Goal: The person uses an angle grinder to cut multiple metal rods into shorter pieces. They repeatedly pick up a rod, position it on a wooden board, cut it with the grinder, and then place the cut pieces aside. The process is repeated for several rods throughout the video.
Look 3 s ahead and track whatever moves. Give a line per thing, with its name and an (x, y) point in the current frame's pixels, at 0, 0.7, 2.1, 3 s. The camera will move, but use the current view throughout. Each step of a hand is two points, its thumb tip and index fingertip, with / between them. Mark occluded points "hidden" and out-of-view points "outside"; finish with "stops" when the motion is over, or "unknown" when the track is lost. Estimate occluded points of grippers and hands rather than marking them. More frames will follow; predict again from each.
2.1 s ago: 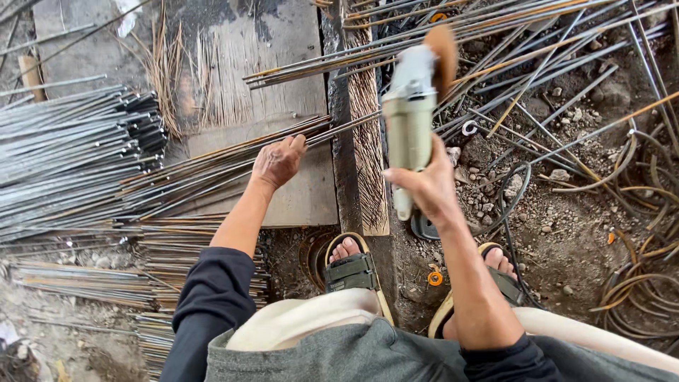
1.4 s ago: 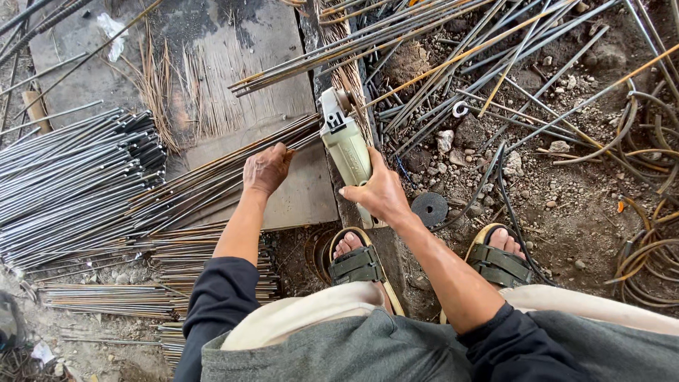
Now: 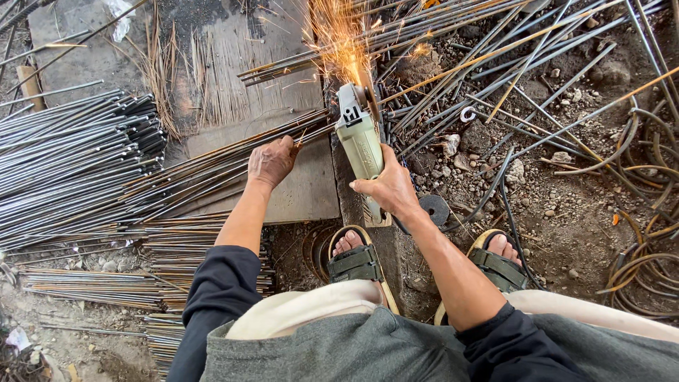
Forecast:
long rusty metal rod: (446, 73) (454, 72) (455, 70) (486, 39)
short metal measuring rod: (271, 158) (271, 157) (274, 157) (242, 168)
left hand: (298, 146)/(285, 151) (298, 147)/(285, 151) (300, 146)/(287, 151) (271, 153)/(260, 158)

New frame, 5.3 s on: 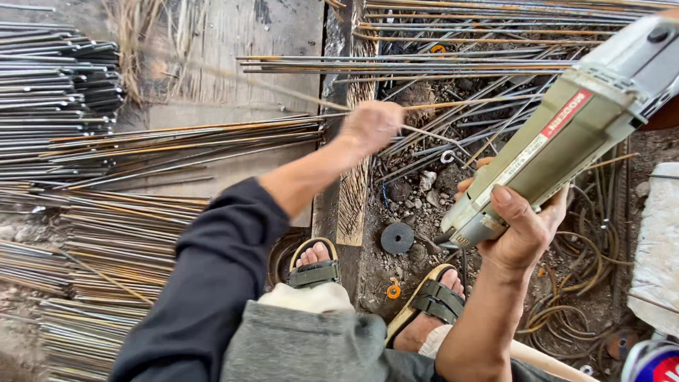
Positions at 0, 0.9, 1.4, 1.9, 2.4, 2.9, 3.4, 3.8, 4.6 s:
pale green angle grinder: (562, 133) (471, 185) (472, 182) (475, 175) (522, 138) (406, 147) (339, 165) stops
long rusty metal rod: (483, 100) (439, 114) (435, 113) (434, 113) (409, 116) (461, 119) (432, 123) stops
short metal measuring rod: (313, 100) (334, 124) (364, 120) (368, 120) (297, 132) (239, 155) stops
left hand: (390, 110)/(381, 117) (381, 127)/(400, 116) (387, 114)/(408, 104) (396, 117)/(392, 111) (348, 123)/(349, 123) (262, 152)/(268, 145) stops
right hand: (497, 195)/(524, 150) (464, 199)/(495, 143) (466, 196)/(488, 146) (465, 190)/(481, 148) (482, 189)/(502, 152) (375, 192)/(404, 157) (324, 208)/(355, 171) (325, 210)/(356, 173) (318, 207)/(346, 172)

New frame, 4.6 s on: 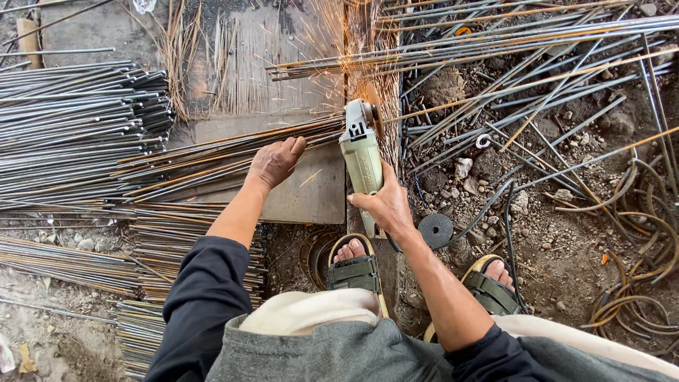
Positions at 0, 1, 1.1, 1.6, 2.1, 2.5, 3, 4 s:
pale green angle grinder: (363, 157) (364, 158) (364, 159) (364, 158) (363, 158) (363, 158) (362, 158) (379, 147)
long rusty metal rod: (462, 102) (462, 103) (462, 103) (462, 103) (464, 103) (467, 101) (468, 101) (524, 82)
left hand: (293, 149)/(299, 143) (293, 150)/(299, 146) (292, 150)/(299, 146) (293, 151)/(300, 146) (295, 150)/(300, 146) (294, 151)/(301, 148) (295, 154)/(303, 149) (303, 158)/(301, 153)
right hand: (349, 198)/(376, 162) (349, 198)/(377, 161) (349, 198)/(377, 161) (350, 199)/(377, 161) (350, 198)/(376, 161) (352, 198)/(377, 161) (351, 199)/(376, 162) (360, 198)/(394, 157)

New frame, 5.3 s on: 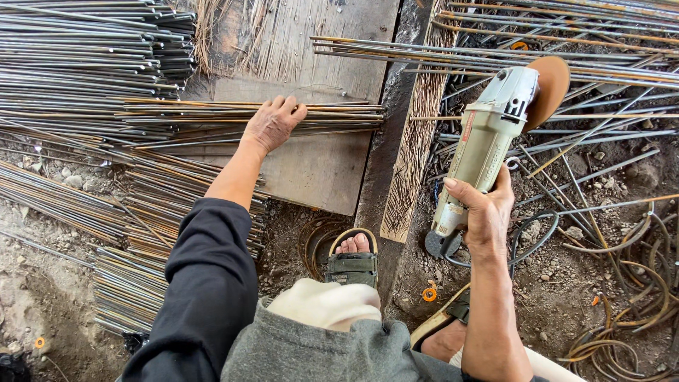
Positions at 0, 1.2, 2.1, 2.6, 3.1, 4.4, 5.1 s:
pale green angle grinder: (490, 143) outside (580, 187) (554, 220) (555, 218) (553, 214) (488, 145)
long rusty metal rod: (568, 117) (621, 117) (496, 114) (487, 111) (487, 111) (492, 114) (443, 121)
short metal measuring rod: (265, 117) (456, 123) (348, 117) (389, 114) (389, 114) (393, 115) (317, 130)
left hand: (290, 116)/(300, 111) (487, 110)/(481, 117) (380, 115)/(394, 112) (425, 105)/(430, 100) (417, 106)/(422, 103) (417, 111)/(438, 100) (341, 129)/(347, 127)
right hand: (448, 181)/(481, 159) (656, 250)/outside (567, 210)/(607, 152) (571, 222)/(556, 193) (569, 218)/(553, 189) (560, 215)/(559, 185) (444, 186)/(483, 158)

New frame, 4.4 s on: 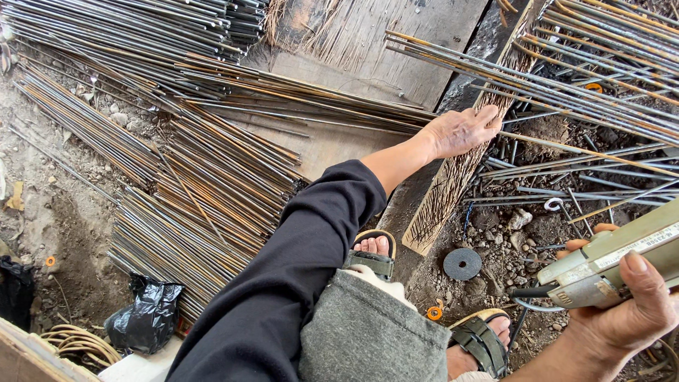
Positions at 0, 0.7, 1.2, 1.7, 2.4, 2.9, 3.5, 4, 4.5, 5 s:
pale green angle grinder: (613, 260) (549, 175) (475, 168) (474, 169) (471, 170) (473, 172) (476, 170) stops
long rusty metal rod: (552, 145) (513, 143) (625, 173) (626, 175) (629, 176) (635, 180) (635, 183) (635, 177) stops
short metal measuring rod: (446, 124) (367, 122) stops
left hand: (471, 125)/(497, 120) (391, 127)/(397, 126) (394, 127)/(397, 127) (394, 125)/(399, 127) (396, 127)/(398, 130) stops
right hand: (625, 263)/(624, 232) (494, 206)/(537, 187) (445, 202)/(483, 181) (445, 201)/(482, 181) (442, 201)/(477, 181) (443, 203)/(477, 183) (446, 204)/(479, 182) stops

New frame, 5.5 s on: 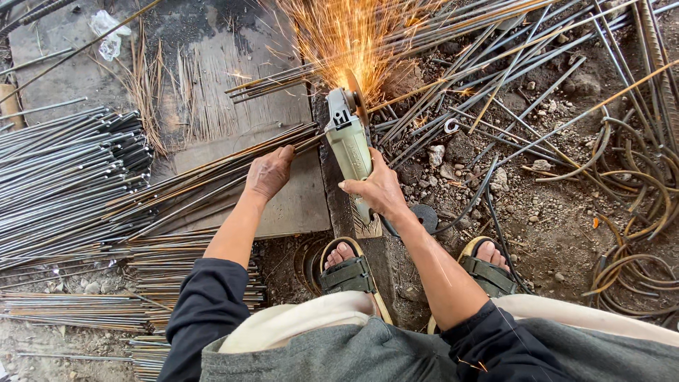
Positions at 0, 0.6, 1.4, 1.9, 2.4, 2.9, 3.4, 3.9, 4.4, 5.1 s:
pale green angle grinder: (349, 145) (372, 136) (406, 119) (487, 68) (539, 70) (478, 80) (424, 104) (429, 132) (428, 131) (447, 115)
long rusty metal rod: (435, 83) (491, 50) (491, 50) (491, 50) (491, 50) (370, 97) (375, 92) (391, 91) stops
short metal measuring rod: (263, 167) (227, 175) (230, 176) (307, 117) (328, 107) (206, 184) (307, 131) (356, 115) (353, 114) (346, 123)
left hand: (287, 157)/(288, 158) (246, 165)/(252, 164) (248, 167)/(252, 160) (350, 100)/(360, 94) (414, 102)/(414, 109) (232, 166)/(233, 172) (364, 114)/(372, 97) (381, 100)/(380, 107) (376, 96)/(376, 96) (384, 100)/(373, 108)
right hand: (340, 186)/(366, 150) (356, 184)/(385, 145) (378, 166)/(407, 130) (432, 145)/(471, 99) (462, 152)/(510, 109) (438, 158)/(463, 116) (403, 164)/(427, 113) (416, 164)/(440, 114) (419, 164)/(440, 116) (430, 159)/(453, 107)

